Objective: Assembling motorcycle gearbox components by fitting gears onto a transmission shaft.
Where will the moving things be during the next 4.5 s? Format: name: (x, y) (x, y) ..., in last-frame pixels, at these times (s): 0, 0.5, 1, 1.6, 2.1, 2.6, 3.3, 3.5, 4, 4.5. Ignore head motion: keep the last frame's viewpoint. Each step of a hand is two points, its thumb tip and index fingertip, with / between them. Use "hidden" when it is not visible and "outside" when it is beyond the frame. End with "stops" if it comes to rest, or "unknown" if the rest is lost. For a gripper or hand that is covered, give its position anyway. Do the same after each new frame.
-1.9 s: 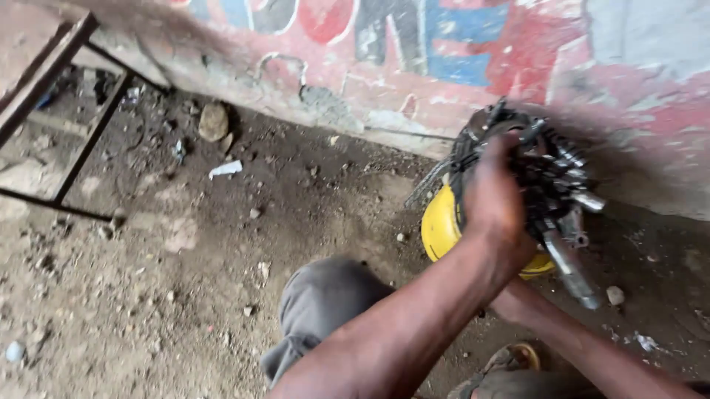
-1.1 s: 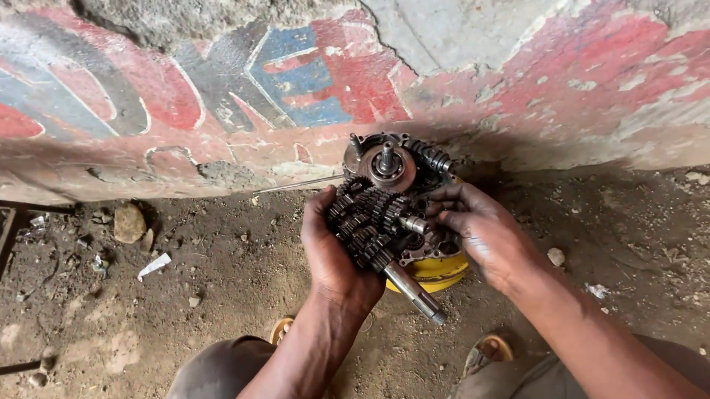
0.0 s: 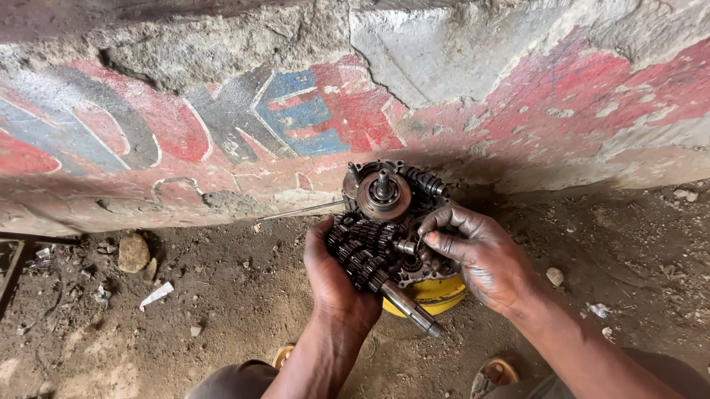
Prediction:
long splined transmission shaft with gears: (375, 277) (375, 277) (380, 279) (381, 282) (381, 284) (383, 285) (401, 291) (417, 301) (412, 303) (414, 294)
short transmission shaft with stacked gears: (383, 237) (381, 236) (384, 238) (386, 240) (386, 241) (390, 243) (414, 251) (435, 265) (436, 274) (442, 265)
left hand: (332, 210)/(358, 210) (328, 210)/(357, 211) (333, 219)/(356, 211) (334, 220)/(359, 212) (336, 220)/(359, 213) (338, 221)/(364, 212) (361, 217)/(393, 215) (393, 230)/(424, 235) (400, 239)/(420, 247) (400, 232)/(404, 229)
right hand: (432, 237)/(421, 228) (423, 252)/(412, 237) (410, 261)/(412, 238) (412, 266)/(410, 243) (408, 265)/(412, 241) (407, 269)/(418, 245) (444, 216)/(434, 207) (437, 231)/(422, 221) (429, 256)/(423, 244) (441, 251)/(432, 236)

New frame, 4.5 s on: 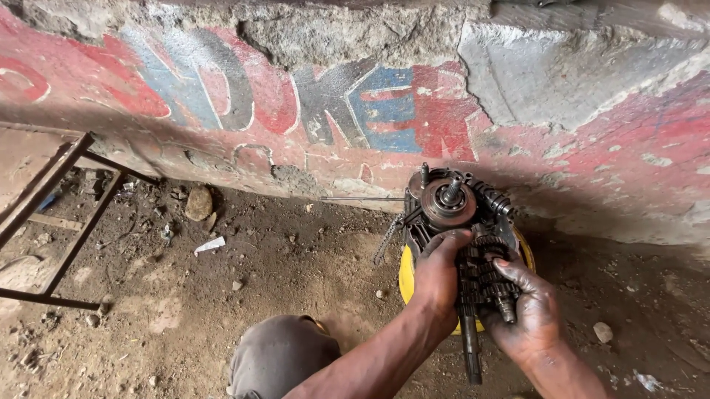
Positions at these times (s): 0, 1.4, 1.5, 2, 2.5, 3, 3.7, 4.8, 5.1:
long splined transmission shaft with gears: (467, 297) (469, 292) (468, 295) (468, 296) (465, 294) (462, 295) (474, 279) (474, 276) (488, 289)
short transmission shaft with stacked gears: (497, 279) (505, 291) (503, 294) (502, 292) (503, 292) (497, 291) (498, 289) (525, 281) (534, 280)
left hand: (467, 235)/(469, 234) (466, 222)/(493, 229) (470, 227)/(489, 233) (460, 231)/(476, 235) (461, 233)/(473, 235) (454, 236)/(469, 243) (461, 231)/(466, 212) (469, 226)/(499, 229) (491, 242)/(499, 238)
right hand: (499, 265)/(492, 250) (549, 258)/(496, 241) (537, 259)/(493, 245) (532, 261)/(502, 247) (522, 268)/(511, 250) (511, 265)/(489, 250) (513, 267)/(495, 255) (552, 251)/(535, 246) (567, 253)/(554, 246)

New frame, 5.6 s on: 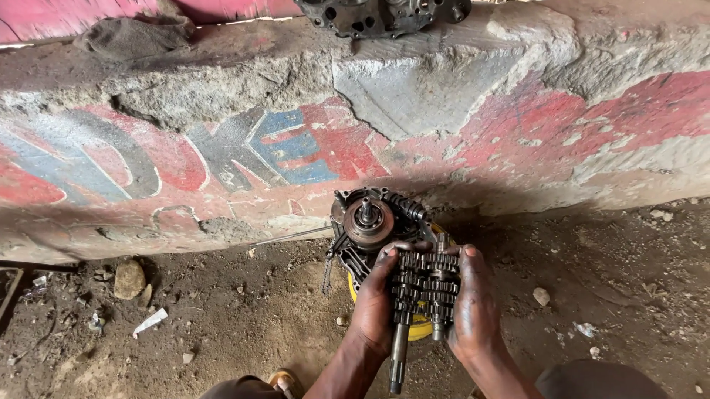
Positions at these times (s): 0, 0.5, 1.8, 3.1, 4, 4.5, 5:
long splined transmission shaft with gears: (405, 307) (401, 311) (406, 318) (368, 266) (368, 286) (362, 281) (355, 277)
short transmission shaft with stacked gears: (440, 286) (438, 290) (440, 292) (403, 260) (395, 263) (386, 256) (372, 253)
large flat gear with holes: hidden hidden hidden (221, 348) (435, 245) (423, 256) (395, 275)
left hand: (394, 251)/(420, 247) (388, 257)/(416, 235) (376, 259)/(411, 247) (367, 252)/(391, 254) (184, 253)/(228, 258) (332, 243)/(358, 239) (333, 250)/(348, 240)
right hand: (476, 255)/(466, 244) (467, 253)/(435, 241) (472, 259)/(445, 256) (350, 330)/(337, 291) (438, 265)/(431, 243) (436, 261)/(435, 240) (390, 298)/(398, 269)

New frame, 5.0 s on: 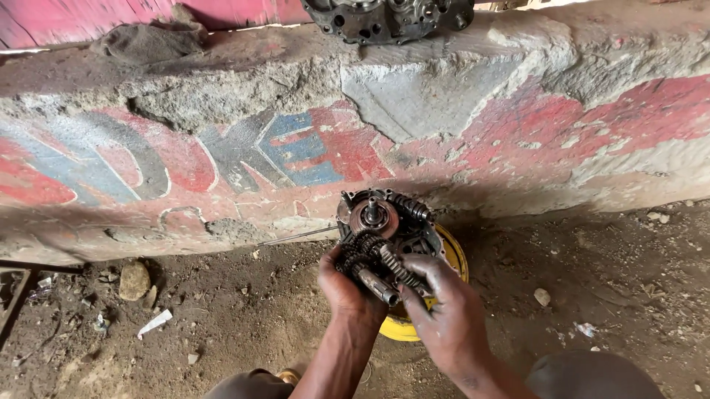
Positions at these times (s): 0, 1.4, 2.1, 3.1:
long splined transmission shaft with gears: (364, 273) (395, 299) (379, 283) hidden
short transmission shaft with stacked gears: (379, 250) (393, 242) (423, 229) (423, 229)
large flat gear with holes: (404, 269) (389, 215) (429, 198) (429, 198)
left hand: (342, 247)/(357, 238) (385, 254)/(397, 250) (370, 243)/(373, 238) (406, 267)/(406, 251)
right hand: (399, 292)/(407, 263) (403, 280)/(397, 253) (453, 217)/(449, 211) (567, 142)/(550, 152)

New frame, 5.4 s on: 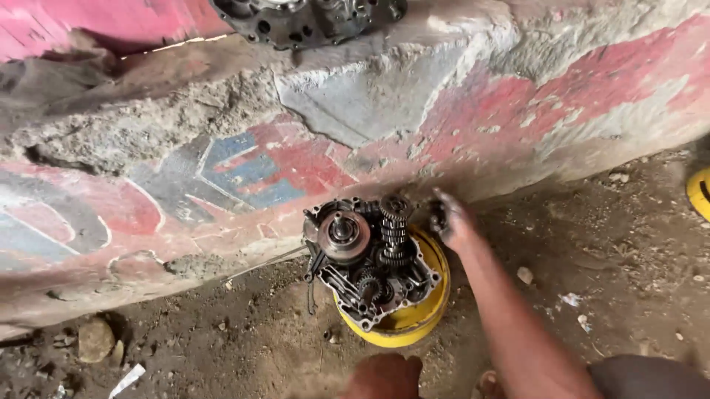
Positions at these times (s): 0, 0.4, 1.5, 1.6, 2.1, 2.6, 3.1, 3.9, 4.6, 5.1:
short transmission shaft with stacked gears: (394, 237) (395, 258) (403, 256) (406, 255) (418, 256) (432, 260) (423, 256) (377, 317) (389, 313) (410, 321)
large flat gear with holes: (395, 206) (395, 217) (410, 216) (414, 216) (439, 221) (461, 232) (454, 225) (388, 298) (398, 280) (413, 287)
left hand: outside/(413, 382) (419, 387)/(403, 364) (410, 384)/(393, 367) (409, 380)/(392, 362) (419, 303)/(407, 273) (426, 295)/(410, 271) (392, 288)/(384, 279) (340, 271)/(388, 259) (362, 294)/(396, 266) (383, 285)/(418, 291)
right hand: (432, 192)/(429, 196) (365, 241)/(394, 211) (397, 231)/(417, 212) (399, 231)/(424, 214) (422, 221)/(439, 223) (436, 227)/(453, 226) (420, 250)/(456, 207) (389, 329)/(372, 262) (408, 316)/(382, 237) (478, 220)/(472, 208)

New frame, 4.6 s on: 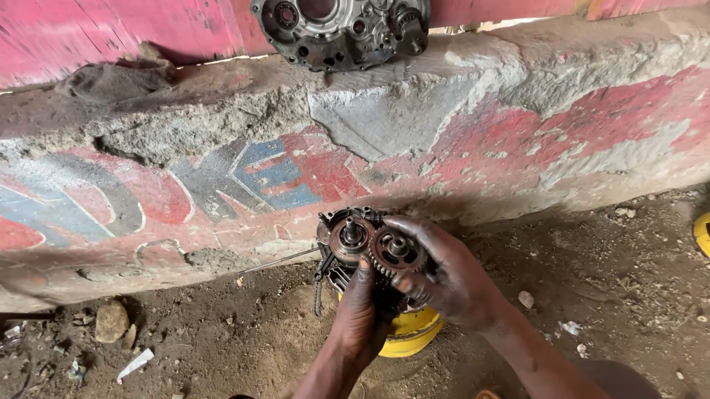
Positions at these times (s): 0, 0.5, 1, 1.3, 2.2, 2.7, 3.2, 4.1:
short transmission shaft with stacked gears: (388, 290) (407, 303) (399, 298) (401, 296) (399, 298) (395, 295) stops
large flat gear with holes: (397, 250) (411, 272) (405, 268) (406, 268) (406, 268) (405, 265) stops
left hand: (365, 265)/(398, 252) (385, 266)/(416, 277) (381, 260)/(414, 265) (381, 259)/(413, 270) (376, 259)/(403, 266) (371, 259)/(399, 271) (375, 259)/(399, 272) (376, 256)/(400, 273)
right hand: (402, 274)/(386, 217) (474, 217)/(469, 206) (412, 267)/(387, 237) (411, 259)/(385, 233) (412, 270)/(393, 255) (400, 299)/(391, 233) (402, 298)/(401, 246) (403, 295)/(400, 250)

